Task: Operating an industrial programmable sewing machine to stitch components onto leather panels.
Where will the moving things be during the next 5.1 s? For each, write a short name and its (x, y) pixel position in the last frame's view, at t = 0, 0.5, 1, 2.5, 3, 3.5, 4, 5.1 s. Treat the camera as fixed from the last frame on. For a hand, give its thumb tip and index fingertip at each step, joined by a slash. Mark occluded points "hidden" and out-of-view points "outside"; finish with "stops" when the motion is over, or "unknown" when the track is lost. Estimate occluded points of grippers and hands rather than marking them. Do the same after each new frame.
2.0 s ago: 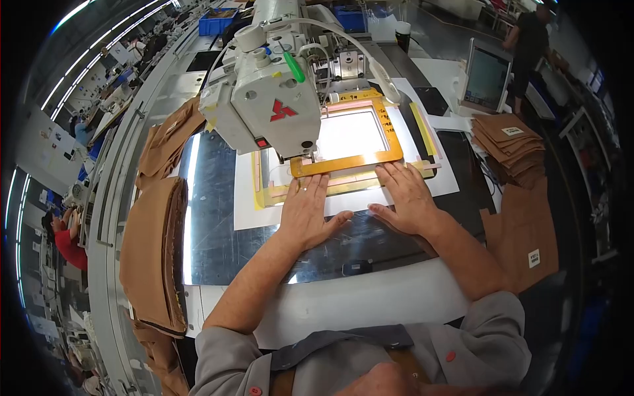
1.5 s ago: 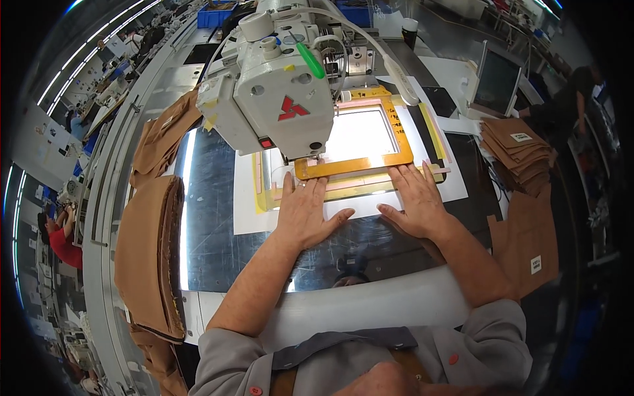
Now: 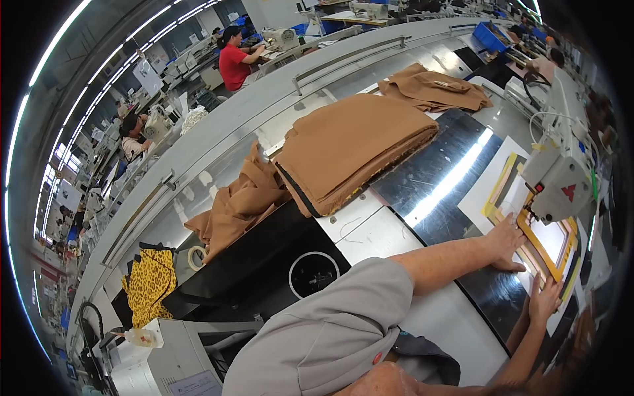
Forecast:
large brown fabric panel: (347, 144) (347, 144) (347, 144) (491, 288) (468, 317) (496, 302) (509, 291) (553, 238)
left hand: (523, 273)/(525, 236) (522, 266)/(524, 231) (523, 263)/(523, 227) (459, 327)/(485, 302) (472, 246)/(471, 227) (499, 217)/(495, 211) (501, 204)/(497, 196) (496, 207)/(499, 202)

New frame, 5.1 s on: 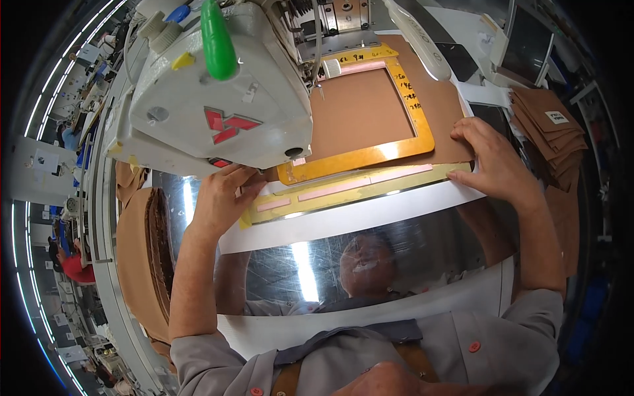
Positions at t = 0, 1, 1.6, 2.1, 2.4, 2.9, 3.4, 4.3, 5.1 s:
large brown fabric panel: (359, 114) (350, 129) (348, 136) (346, 133) (365, 125) (349, 119) (350, 119) (361, 102) (359, 101)
white backing strip: hidden hidden hidden hidden hidden hidden (402, 199) (394, 185) (381, 233)
left hand: (256, 184)/(255, 173) (270, 202)/(265, 188) (252, 197)/(262, 174) (270, 213)/(269, 188) (260, 173)/(264, 159) (256, 148)/(257, 135) (246, 162)/(247, 151) (242, 170)/(244, 160) (356, 246)/(374, 220)
right hand: (457, 162)/(460, 133) (479, 143)/(476, 139) (458, 178)/(456, 170) (330, 248)/(318, 197) (349, 256)/(341, 197) (382, 239)/(383, 181) (412, 214)/(409, 179) (451, 106)/(449, 87) (416, 238)/(413, 230)

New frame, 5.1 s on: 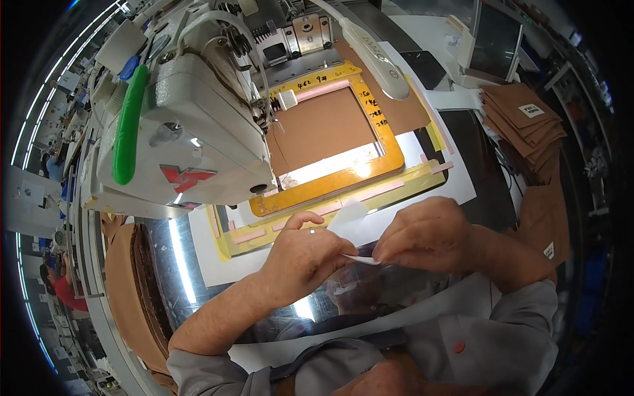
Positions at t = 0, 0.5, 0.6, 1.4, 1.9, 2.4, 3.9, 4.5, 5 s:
large brown fabric panel: (322, 124) (322, 124) (322, 124) (322, 124) (322, 124) (322, 124) (325, 136) stops
white backing strip: (359, 252) (331, 208) (328, 210) (333, 166) (330, 166) (335, 162) hidden hidden hidden
left hand: (334, 267)/(349, 242) (277, 235)/(264, 217) (300, 260)/(287, 228) (334, 253)/(296, 192) (329, 255)/(288, 194) (251, 237)/(224, 204) (227, 229)/(233, 214) (231, 235)/(247, 213) (234, 241)/(238, 216)
right hand: (390, 256)/(386, 249) (404, 210)/(404, 186) (391, 233)/(387, 202) (373, 235)/(378, 171) (372, 236)/(381, 167) (385, 233)/(396, 169) (443, 154)/(436, 144) (449, 152)/(447, 147) (443, 169)/(434, 148)

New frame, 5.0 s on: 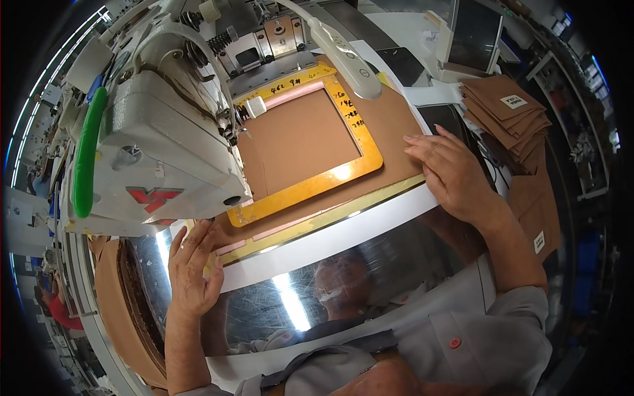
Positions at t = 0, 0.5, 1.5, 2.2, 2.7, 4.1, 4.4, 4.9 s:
large brown fabric panel: (299, 147) (302, 148) (299, 153) (294, 169) (300, 152) (303, 149) stops
left hand: (215, 255)/(218, 230) (232, 253)/(213, 218) (250, 275)/(217, 234) (255, 274)/(216, 235) (254, 278)/(221, 235) (244, 275)/(221, 238) (245, 273)/(221, 237) (242, 269)/(222, 236)
right hand: (424, 168)/(413, 148) (405, 185)/(405, 138) (426, 202)/(427, 160) (424, 198)/(419, 156) (420, 200)/(420, 155) (423, 195)/(427, 160) (424, 192)/(428, 158) (425, 189)/(427, 156)

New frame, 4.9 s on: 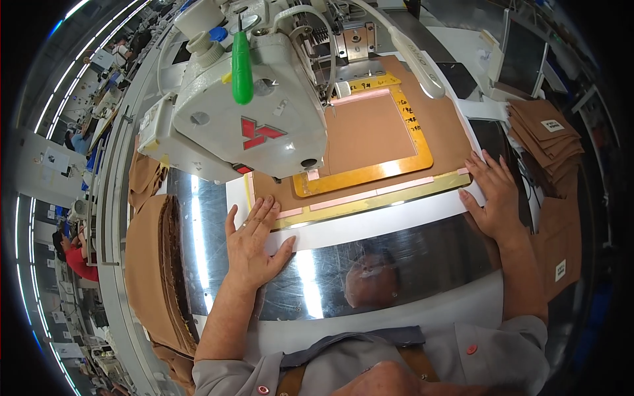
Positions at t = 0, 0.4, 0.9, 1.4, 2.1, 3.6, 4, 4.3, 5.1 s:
brown pocket piece with white label: (542, 122) (542, 122) (542, 122) (542, 122) (542, 122) (542, 122) (529, 126) (443, 131) (416, 178)
left hand: (288, 239)/(275, 205) (286, 230)/(276, 203) (284, 219)/(279, 202) (367, 295)/(369, 241) (358, 291)/(353, 240) (356, 284)/(348, 240) (365, 275)/(359, 235) (366, 280)/(359, 240) (401, 267)/(404, 219)
right hand: (465, 192)/(470, 163) (460, 186)/(466, 160) (465, 173)/(472, 148) (510, 89)/(521, 82) (509, 90)/(515, 81) (513, 116)/(516, 108) (536, 119)/(540, 120) (454, 172)/(461, 169) (380, 151)/(379, 143)

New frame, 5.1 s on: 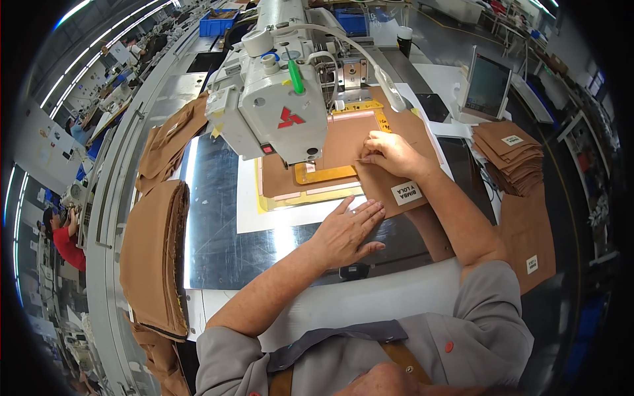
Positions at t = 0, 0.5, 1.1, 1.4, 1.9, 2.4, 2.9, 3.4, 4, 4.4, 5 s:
brown pocket piece with white label: (393, 180) (351, 152) (347, 151) (339, 150) (333, 152) (331, 155) (349, 152) stops
left hand: (381, 248)/(383, 210) (335, 211)/(333, 183) (333, 203)/(318, 171) (330, 201)/(316, 171) (327, 200)/(316, 171) (327, 198)/(315, 171) (333, 196)/(317, 170) (351, 206)/(327, 176) (353, 202)/(325, 174) stops
right hand: (366, 158)/(366, 152) (320, 125)/(327, 119) (320, 127)/(322, 124) (315, 128)/(314, 124) (313, 126)/(309, 123) (315, 138)/(315, 134) (322, 168)/(323, 134) (322, 169)/(321, 138) (323, 165)/(327, 140) stops

